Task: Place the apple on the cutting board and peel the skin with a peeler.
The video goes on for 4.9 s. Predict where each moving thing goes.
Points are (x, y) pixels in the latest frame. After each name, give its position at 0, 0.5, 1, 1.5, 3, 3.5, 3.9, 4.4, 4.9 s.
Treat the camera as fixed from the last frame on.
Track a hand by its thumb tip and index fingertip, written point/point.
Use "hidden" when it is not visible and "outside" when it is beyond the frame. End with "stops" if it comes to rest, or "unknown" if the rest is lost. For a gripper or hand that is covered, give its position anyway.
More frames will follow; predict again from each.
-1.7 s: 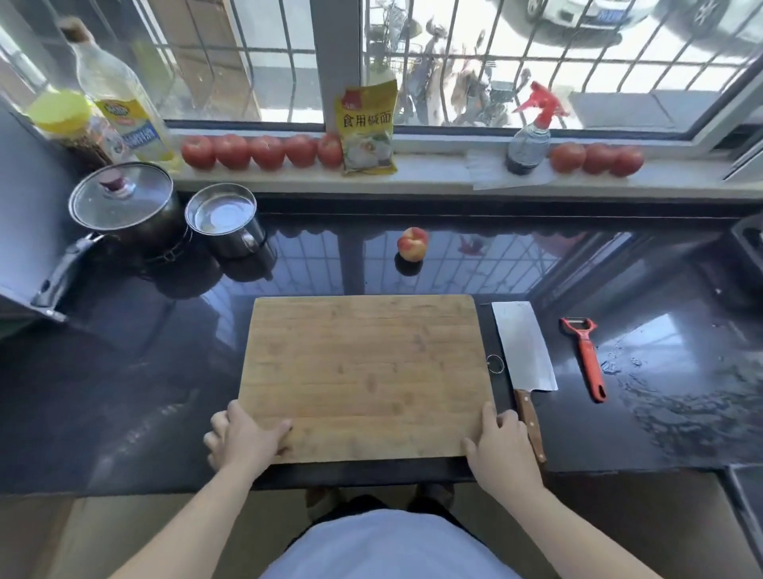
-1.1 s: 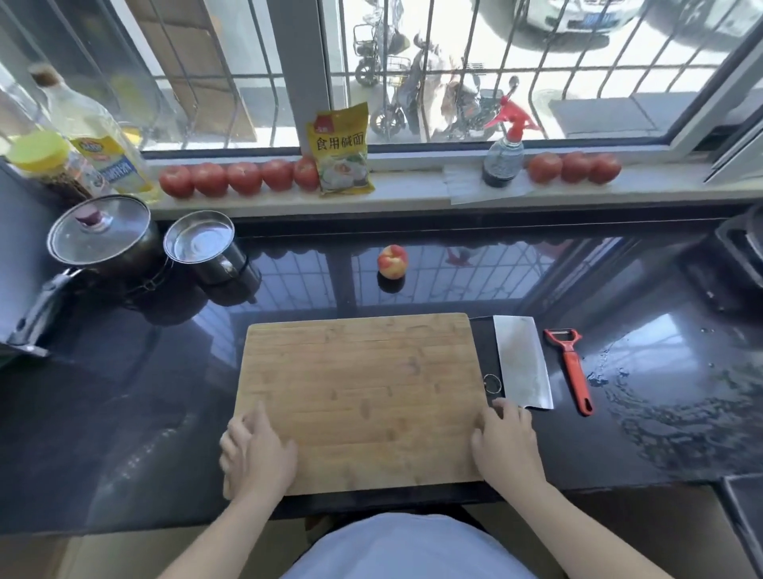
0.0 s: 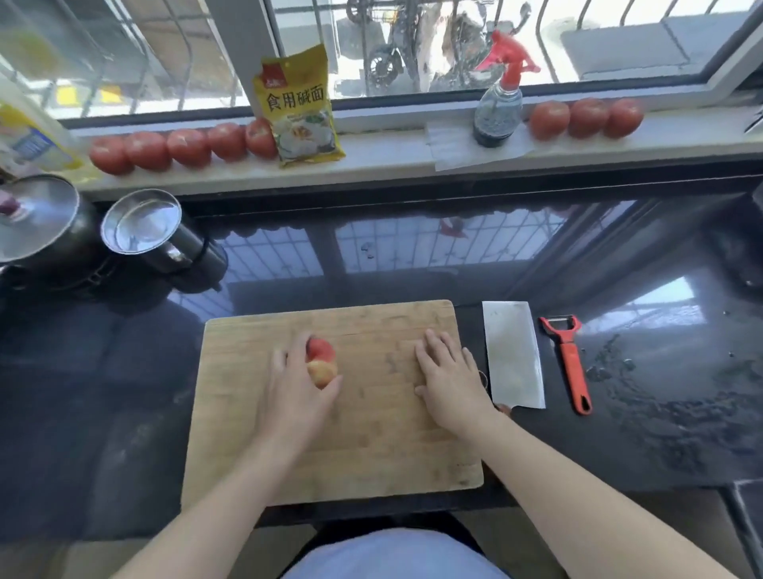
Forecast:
red-yellow apple: (318, 362) (306, 426) (315, 426) (304, 430) (296, 430) (291, 439) (276, 432) (282, 435) (272, 431)
red peeler: (570, 359) (570, 359) (570, 348) (417, 416) (358, 410) (372, 405) (415, 373) (348, 399) (432, 372)
left hand: (340, 375)/(316, 332) (334, 445)/(286, 389) (333, 438)/(301, 388) (289, 487)/(247, 433) (282, 400)/(307, 390) (276, 409)/(302, 406) (257, 391)/(295, 403) (276, 395)/(297, 410) (271, 401)/(290, 407)
right hand: (418, 379)/(421, 338) (427, 376)/(423, 345) (566, 365)/(582, 356) (421, 438)/(411, 424) (312, 399)/(337, 421) (333, 396)/(355, 414) (381, 369)/(390, 383) (302, 397)/(328, 413) (382, 390)/(403, 383)

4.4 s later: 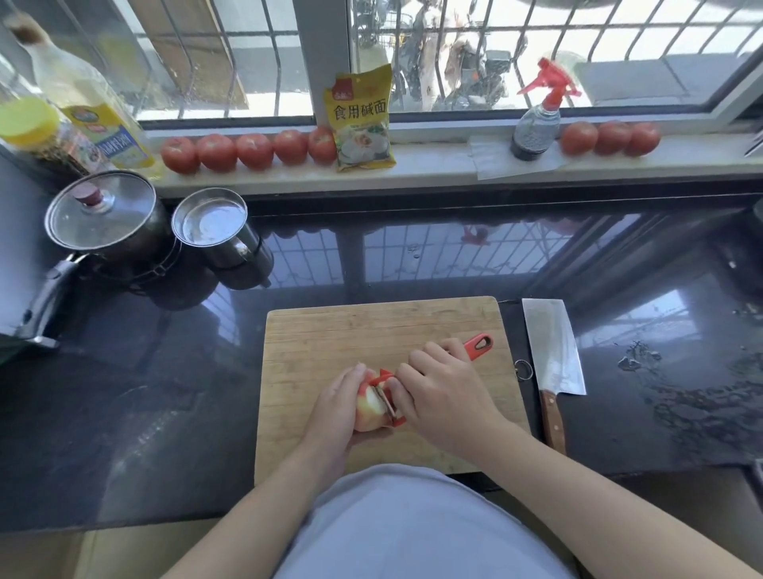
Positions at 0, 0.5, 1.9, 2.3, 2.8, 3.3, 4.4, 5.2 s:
red-yellow apple: (372, 405) (361, 402) (371, 398) (369, 399) (373, 431) (376, 424) stops
red peeler: (435, 371) (490, 356) (491, 388) (505, 370) (439, 384) (477, 355) (488, 355) (440, 398)
left hand: (366, 369)/(384, 383) (361, 374)/(374, 382) (355, 370)/(377, 377) (356, 369)/(378, 382) (387, 388)/(397, 436) (387, 390)/(392, 431) (379, 380)/(384, 418) (383, 382)/(390, 422)
right hand: (397, 367)/(418, 384) (445, 372)/(463, 366) (457, 385)/(456, 392) (461, 379)/(469, 376) (401, 387)/(425, 395) (438, 346)/(455, 364) (451, 346)/(465, 358) (396, 398)/(421, 405)

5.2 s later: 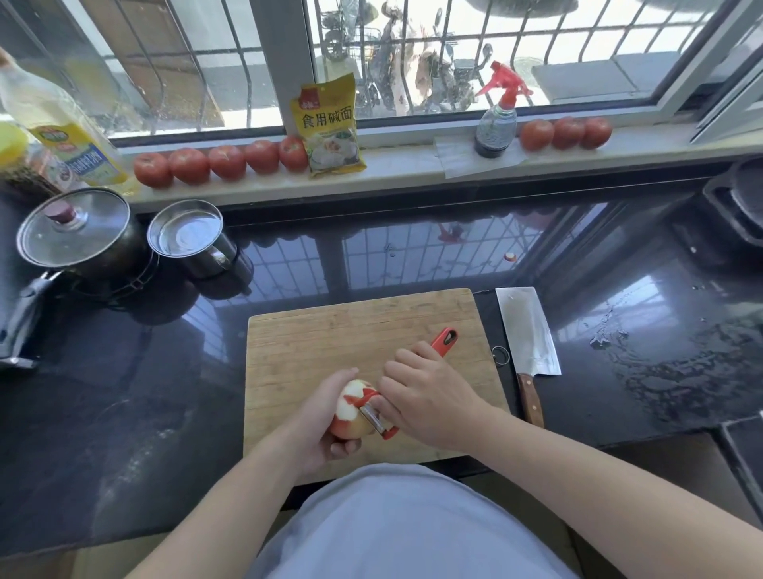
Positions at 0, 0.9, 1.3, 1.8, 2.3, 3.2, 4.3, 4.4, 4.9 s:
red-yellow apple: (355, 409) (351, 372) (405, 333) (391, 343) (324, 369) (346, 385) (356, 382) (352, 383) (360, 379)
red peeler: (412, 380) (471, 376) (518, 267) (488, 253) (416, 284) (408, 343) (457, 345) (460, 347) (419, 349)
left hand: (361, 373)/(370, 410) (345, 338)/(366, 364) (397, 305)/(416, 324) (381, 318)/(404, 334) (310, 341)/(338, 356) (344, 379)/(349, 371) (353, 378)/(356, 361) (355, 376)/(351, 353) (360, 370)/(362, 357)
right hand: (373, 385)/(399, 391) (437, 357)/(438, 357) (512, 271)/(510, 276) (491, 261)/(489, 264) (416, 286)/(405, 290) (404, 348)/(392, 352) (445, 372)/(437, 352) (449, 366)/(442, 354) (402, 346)/(393, 345)

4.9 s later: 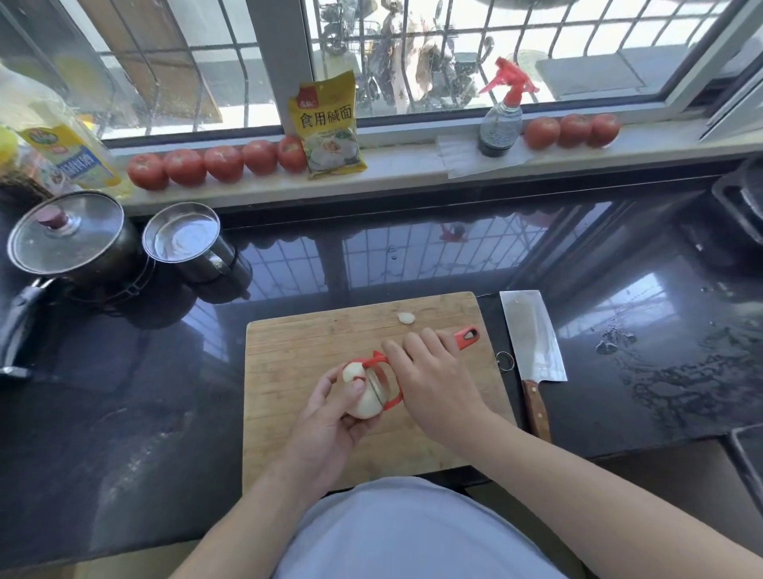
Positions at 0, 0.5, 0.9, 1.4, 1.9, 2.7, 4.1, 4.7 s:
red-yellow apple: (362, 390) (355, 391) (354, 395) (360, 399) (358, 395) (356, 389) (361, 395) (366, 409)
red peeler: (423, 359) (474, 355) (455, 357) (464, 359) (439, 366) (451, 370) (473, 364) (471, 363)
left hand: (363, 382)/(364, 367) (349, 383)/(366, 382) (347, 385)/(363, 392) (350, 389)/(368, 389) (350, 390)/(380, 402) (349, 375)/(372, 373) (354, 367)/(381, 388) (361, 380)/(382, 407)
right hand: (406, 356)/(396, 355) (450, 365)/(448, 347) (442, 371)/(434, 364) (454, 376)/(444, 368) (425, 367)/(418, 376) (434, 372)/(423, 363) (454, 371)/(440, 354) (460, 366)/(449, 363)

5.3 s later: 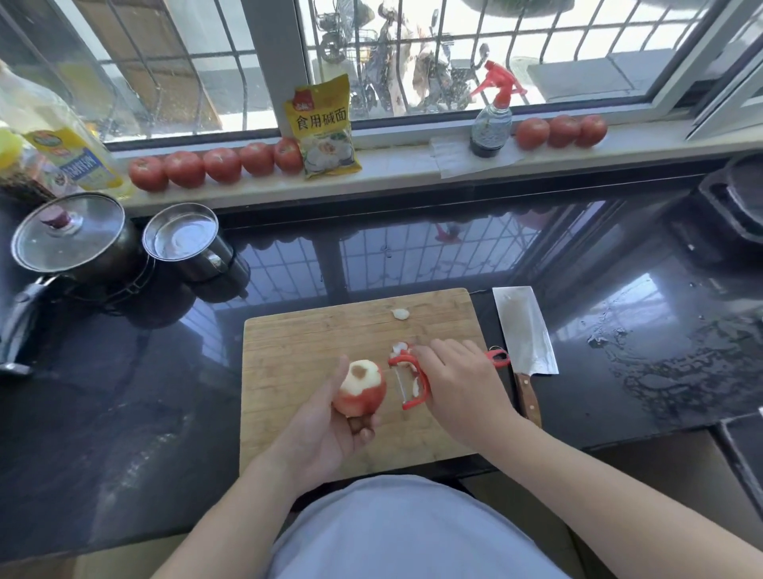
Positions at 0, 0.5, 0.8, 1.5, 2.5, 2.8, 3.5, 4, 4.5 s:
red peeler: (449, 369) (444, 359) (472, 363) (469, 370) (473, 365) (457, 361) (475, 370) (430, 371) (477, 360)
left hand: (357, 356)/(380, 379) (382, 423)/(381, 382) (373, 422)/(375, 375) (376, 408)/(369, 369) (364, 387)/(370, 369) (366, 385)/(375, 378) (369, 397)/(372, 367) (362, 364)/(378, 364) (362, 376)/(370, 376)
right hand: (427, 364)/(420, 360) (423, 345)/(424, 361) (460, 377)/(453, 368) (461, 388)/(452, 378) (460, 380)/(454, 371) (440, 364)/(433, 364) (459, 379)/(448, 367) (417, 367)/(408, 366) (461, 370)/(452, 363)

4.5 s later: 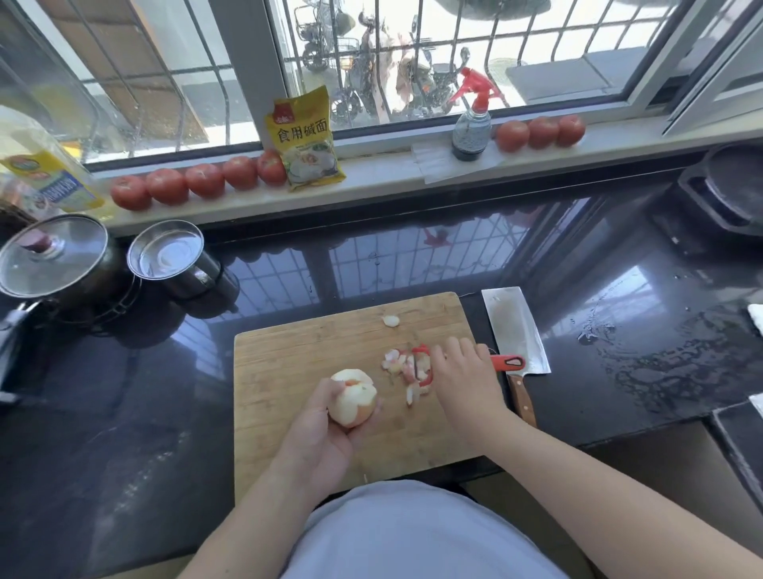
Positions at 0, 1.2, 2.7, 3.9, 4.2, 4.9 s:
red-yellow apple: (352, 398) (296, 414) (341, 392) (359, 396) (359, 391) (353, 392)
red peeler: (467, 364) (423, 437) (464, 358) (429, 364) (471, 355) (475, 358)
left hand: (352, 387)/(360, 387) (290, 398)/(304, 399) (336, 384)/(350, 379) (354, 387)/(367, 384) (354, 384)/(365, 382) (348, 384)/(364, 383)
right hand: (452, 375)/(442, 368) (384, 460)/(399, 443) (453, 370)/(445, 360) (415, 355)/(410, 365) (464, 369)/(450, 357) (470, 375)/(457, 364)

